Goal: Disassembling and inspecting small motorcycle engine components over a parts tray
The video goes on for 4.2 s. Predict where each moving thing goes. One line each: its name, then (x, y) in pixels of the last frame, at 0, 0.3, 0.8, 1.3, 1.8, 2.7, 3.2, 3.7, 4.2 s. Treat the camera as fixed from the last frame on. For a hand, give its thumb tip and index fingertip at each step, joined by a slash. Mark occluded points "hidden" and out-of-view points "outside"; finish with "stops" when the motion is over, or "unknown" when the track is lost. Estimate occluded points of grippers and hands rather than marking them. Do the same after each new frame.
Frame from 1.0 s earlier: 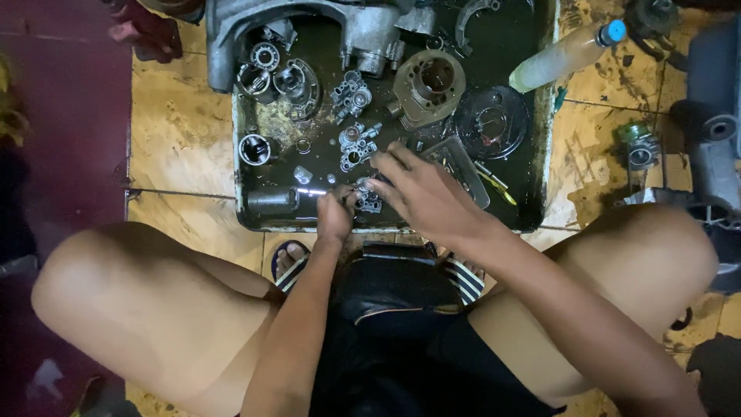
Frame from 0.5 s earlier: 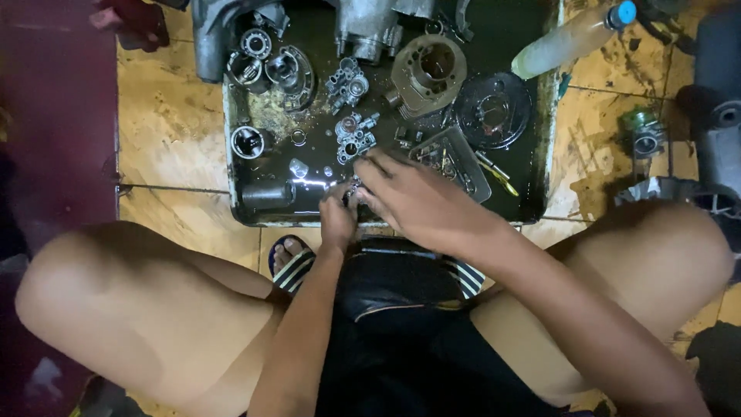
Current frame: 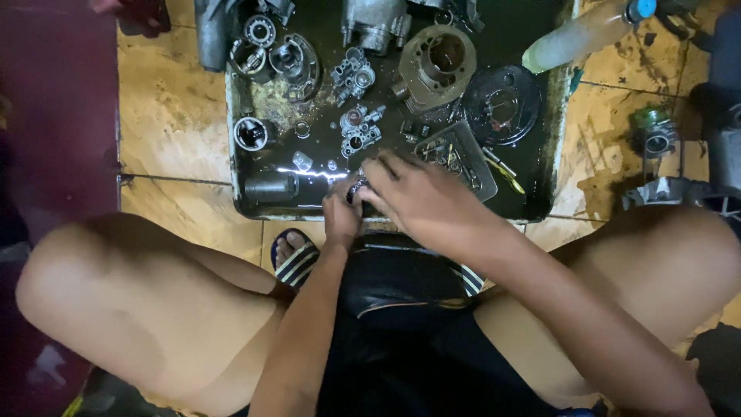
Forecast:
black-handled screwdriver: hidden hidden hidden (372, 223) (366, 221) (378, 222) (387, 228) (409, 227) (468, 198)
left hand: (364, 189)/(358, 184) (363, 193)/(358, 185) (362, 186)/(359, 183) (357, 187)/(354, 176) (362, 190)/(359, 181) (362, 191)/(354, 177) (363, 193)/(357, 178) (364, 193)/(357, 177) (384, 206)/(350, 171)
right hand: (370, 198)/(368, 168) (361, 206)/(370, 176) (386, 241)/(368, 218) (372, 251)/(372, 237) (367, 257)/(365, 252) (400, 257)/(403, 275) (411, 266)/(404, 252) (419, 256)/(421, 237) (470, 208)/(488, 218)

